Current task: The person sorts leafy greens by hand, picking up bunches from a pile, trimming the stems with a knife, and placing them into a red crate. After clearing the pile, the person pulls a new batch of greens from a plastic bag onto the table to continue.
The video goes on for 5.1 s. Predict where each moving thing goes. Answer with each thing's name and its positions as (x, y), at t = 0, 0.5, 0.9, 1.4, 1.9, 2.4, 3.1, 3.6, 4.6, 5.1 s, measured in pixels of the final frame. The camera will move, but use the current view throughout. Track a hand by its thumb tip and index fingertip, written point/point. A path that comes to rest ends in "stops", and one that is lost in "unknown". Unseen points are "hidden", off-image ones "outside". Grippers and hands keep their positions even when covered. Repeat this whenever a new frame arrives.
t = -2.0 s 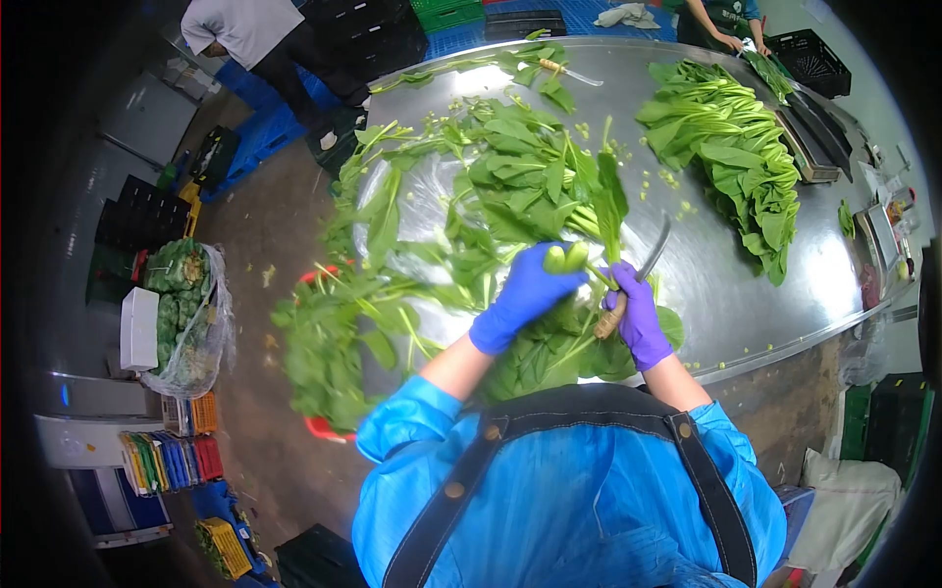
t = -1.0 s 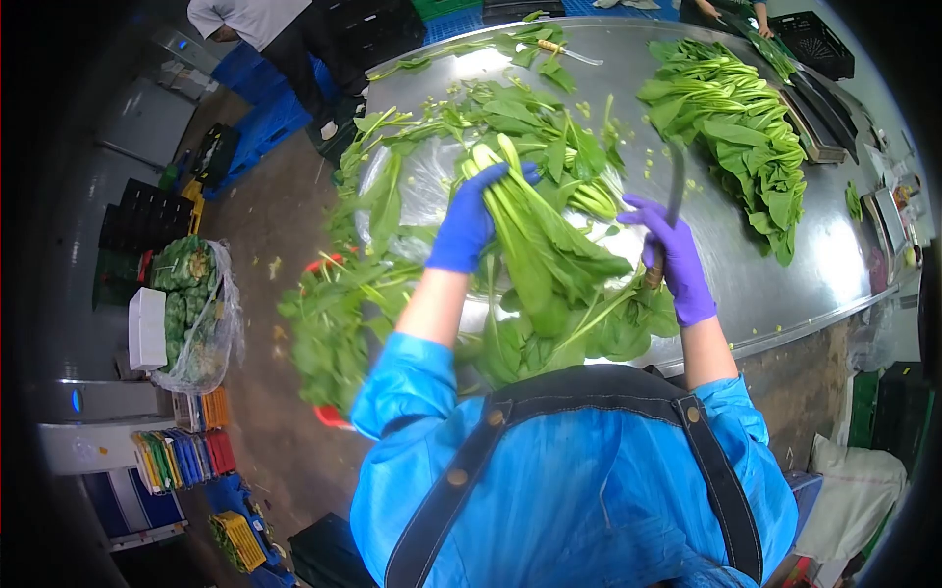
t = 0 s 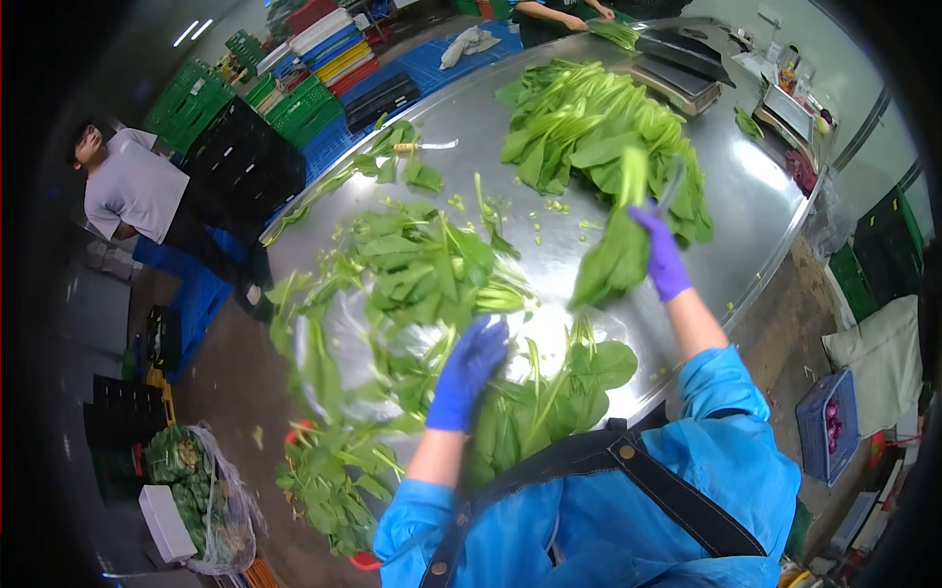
curved knife with wooden handle: (665, 198) (633, 145) (582, 239) (595, 279) (520, 266) (538, 251) (531, 322) (567, 335) (547, 341) (540, 351)
bunch of leafy greens: (620, 235) (631, 175) stops
heap of loose trimmed leaves: (542, 404) (522, 397) (441, 444) (342, 480) (333, 502) stops
large pile of untrimmed greens: (430, 268) (430, 268) (430, 268) (430, 268) (434, 267) (456, 279) (404, 399) (414, 392) (385, 433) (385, 433)
clear plastic bag: (361, 338) (361, 338) (361, 338) (361, 338) (361, 338) (361, 338) (372, 355) (387, 339) stops
bunch of leafy greens: hidden hidden hidden hidden hidden hidden hidden (421, 384) (279, 489) (337, 467)
left hand: (468, 335)/(487, 319) (569, 413)/(568, 371) (450, 432)/(429, 401) (322, 492)/(319, 487) (420, 325)/(407, 280) (418, 306)/(404, 256) (465, 426)/(441, 395) (445, 378)/(437, 364) (250, 470)/(243, 474) (254, 474)/(258, 457)
right hand: (631, 212)/(625, 200) (618, 150)/(632, 141) (575, 242)/(571, 229) (579, 283)/(577, 275) (516, 286)/(522, 267) (528, 269)/(544, 242) (518, 328)/(513, 325) (557, 346)/(552, 342) (539, 360)/(533, 356) (531, 366)/(524, 361)

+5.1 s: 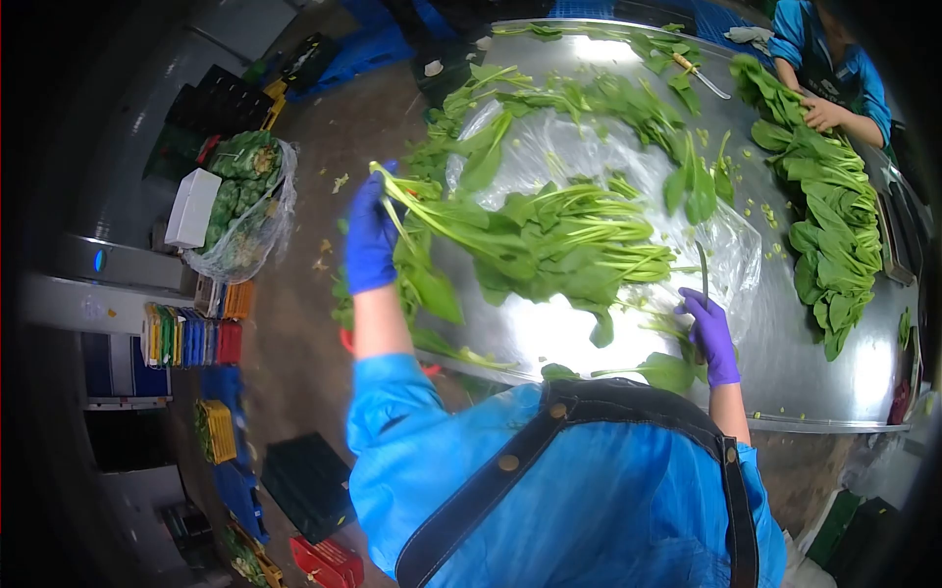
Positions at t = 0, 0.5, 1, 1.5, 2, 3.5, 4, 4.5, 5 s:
curved knife with wooden handle: (704, 297) (676, 293) (670, 290) (663, 286) (656, 296) (681, 285) (701, 292) (743, 308) (762, 284)
bunch of leafy greens: (464, 232) (568, 281) (628, 299) (642, 325) (622, 320) (606, 303) (621, 312) (629, 306) (645, 283)
left hand: (374, 176)/(390, 166) (570, 239)/(574, 229) (599, 278)/(607, 263) (630, 293)/(636, 273) (646, 301)/(645, 292) (650, 280)/(655, 248) (648, 301)/(653, 275) (656, 287)/(661, 261) (620, 217)/(640, 194)
right hand: (690, 300)/(683, 292) (651, 299)/(649, 279) (627, 303)/(631, 271) (638, 303)/(625, 287) (661, 300)/(661, 271) (685, 284)/(687, 254) (696, 303)/(698, 277) (709, 312)/(707, 296) (741, 274)/(727, 257)

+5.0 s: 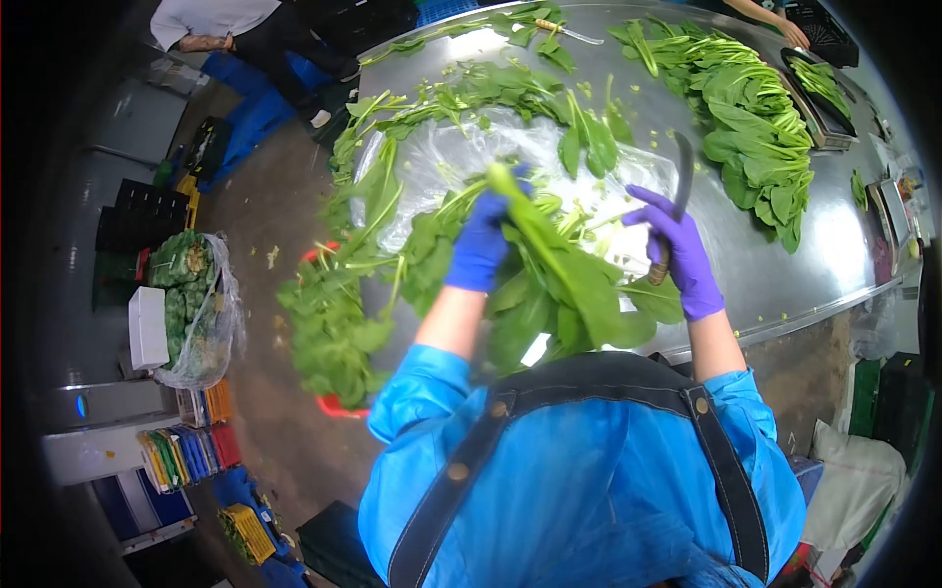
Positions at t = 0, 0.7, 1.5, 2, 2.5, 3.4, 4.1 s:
curved knife with wooden handle: (677, 210) (622, 227) (614, 237) (642, 261) (682, 212) (597, 223) (787, 175)
bunch of leafy greens: (556, 257) (467, 259) (551, 267) (531, 282) (531, 252) (573, 246) (733, 175)
left hand: (505, 204)/(522, 172) (493, 225)/(490, 208) (573, 259)/(567, 230) (559, 281)/(557, 241) (452, 200)/(469, 162) (560, 167)/(559, 163) (512, 208)/(532, 205)
right hand: (649, 210)/(631, 198) (604, 239)/(594, 230) (611, 241)/(609, 226) (639, 260)/(632, 244) (657, 210)/(639, 200) (575, 246)/(574, 217) (760, 165)/(756, 153)

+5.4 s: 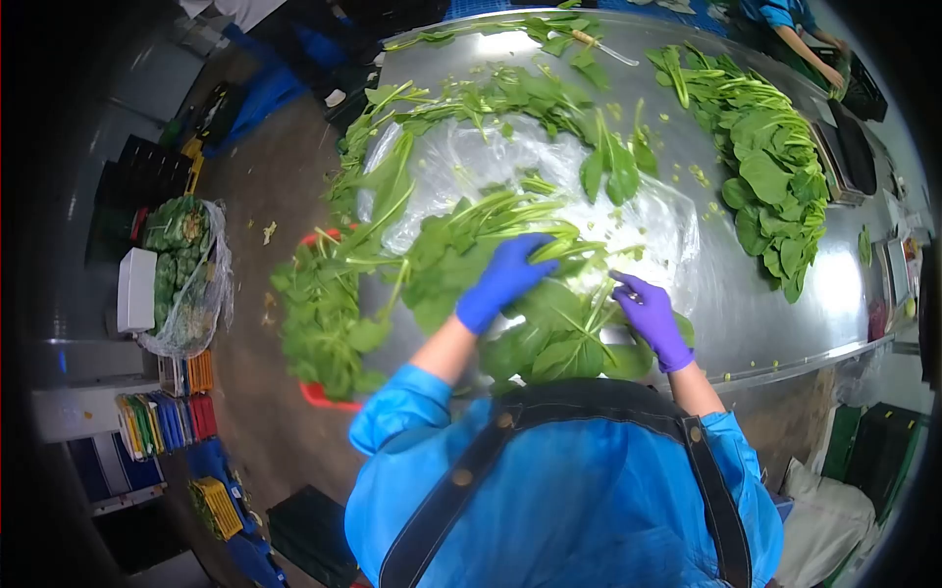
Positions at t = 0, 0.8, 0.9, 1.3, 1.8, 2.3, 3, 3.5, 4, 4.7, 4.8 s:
curved knife with wooden handle: (629, 291) (627, 280) (629, 289) (637, 280) (598, 266) (640, 277) (660, 279) (650, 270) (600, 280) (652, 252) (653, 249)
bunch of leafy greens: (508, 262) (520, 287) (495, 259) (522, 248) (531, 306) (539, 298) (491, 281) (470, 222) (527, 313) (516, 300) (517, 298)
left hand: (551, 263)/(545, 240) (566, 282)/(559, 267) (551, 245)/(545, 238) (566, 244)/(560, 221) (560, 286)/(560, 263) (542, 273)/(535, 247) (514, 226)/(517, 224) (544, 203)/(548, 199) (571, 298)/(561, 266) (553, 271)/(548, 243) (563, 270)/(559, 232)
right hand: (618, 292)/(615, 270) (599, 300)/(594, 277) (612, 295)/(612, 274) (625, 279)/(626, 261) (604, 274)/(595, 244) (601, 294)/(596, 279) (641, 277)/(639, 275) (637, 270)/(636, 258) (593, 282)/(584, 255) (612, 265)/(605, 259) (620, 256)/(609, 251)

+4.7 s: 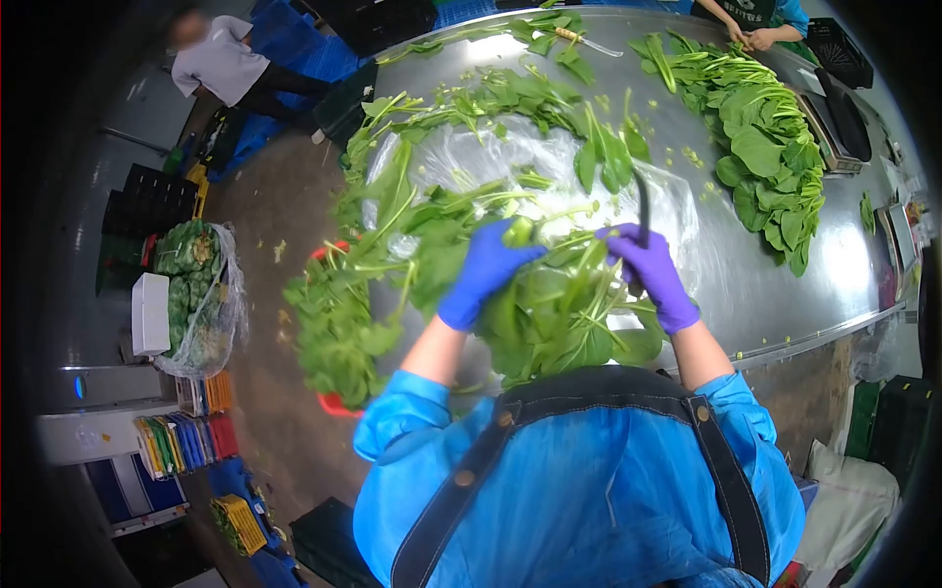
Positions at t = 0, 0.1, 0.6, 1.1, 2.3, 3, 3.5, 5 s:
curved knife with wooden handle: (643, 228) (643, 225) (652, 229) (646, 238) (620, 235) (624, 207) (569, 272) (637, 248)
bunch of leafy greens: (515, 287) (515, 284) (501, 244) (508, 235) (524, 266) (513, 257) (518, 242) (528, 237)
left hand: (549, 256)/(542, 231) (557, 253)/(551, 218) (433, 179)/(443, 160) (437, 175)/(444, 161) (480, 198)/(485, 190) (451, 187)/(459, 179) (474, 179)/(479, 178) (445, 196)/(456, 179)
right hand: (604, 243)/(598, 240) (610, 233)/(601, 231) (625, 235)/(612, 223) (615, 250)/(610, 226) (596, 248)/(601, 209) (607, 209)/(608, 191) (557, 288)/(550, 258) (608, 260)/(604, 256)

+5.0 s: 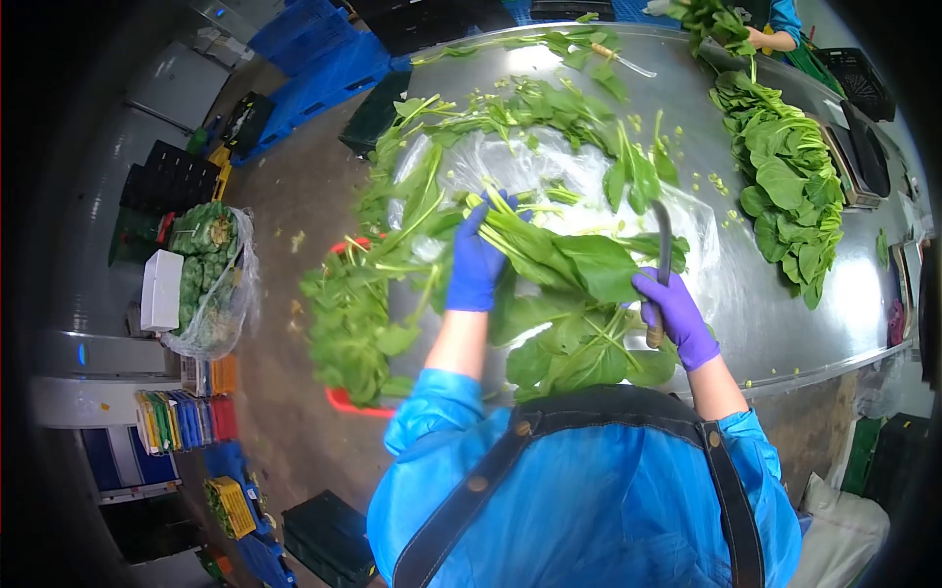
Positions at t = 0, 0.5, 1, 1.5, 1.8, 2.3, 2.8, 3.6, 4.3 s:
curved knife with wooden handle: (662, 272) (625, 261) (794, 236) (735, 219) (735, 229) (707, 267) (820, 204) (743, 339) (743, 342)
clear plastic bag: (542, 179) (542, 179) (542, 179) (542, 179) (542, 179) (542, 179) (542, 179) (542, 179) (522, 197)
bunch of leafy greens: (559, 253) (614, 243) (769, 232) (713, 225) (707, 235) (690, 283) (787, 216) (799, 232) (799, 232)
heap of loose trimmed leaves: (581, 350) (581, 350) (581, 350) (581, 350) (581, 350) (581, 350) (581, 350) (585, 315) (433, 270)
left hand: (478, 204)/(489, 188) (581, 194)/(586, 188) (609, 213)/(623, 210) (670, 268)/(652, 244) (660, 282)/(641, 271) (478, 187)/(502, 182) (403, 216)/(417, 222) (651, 360)/(666, 314) (474, 317)/(492, 299)
right hand: (633, 281)/(629, 277) (607, 286)/(624, 225) (767, 226)/(759, 214) (707, 215)/(700, 211) (703, 227)/(699, 223) (690, 294)/(683, 282) (793, 197)/(788, 193) (737, 316)/(733, 309) (728, 341)/(726, 329)

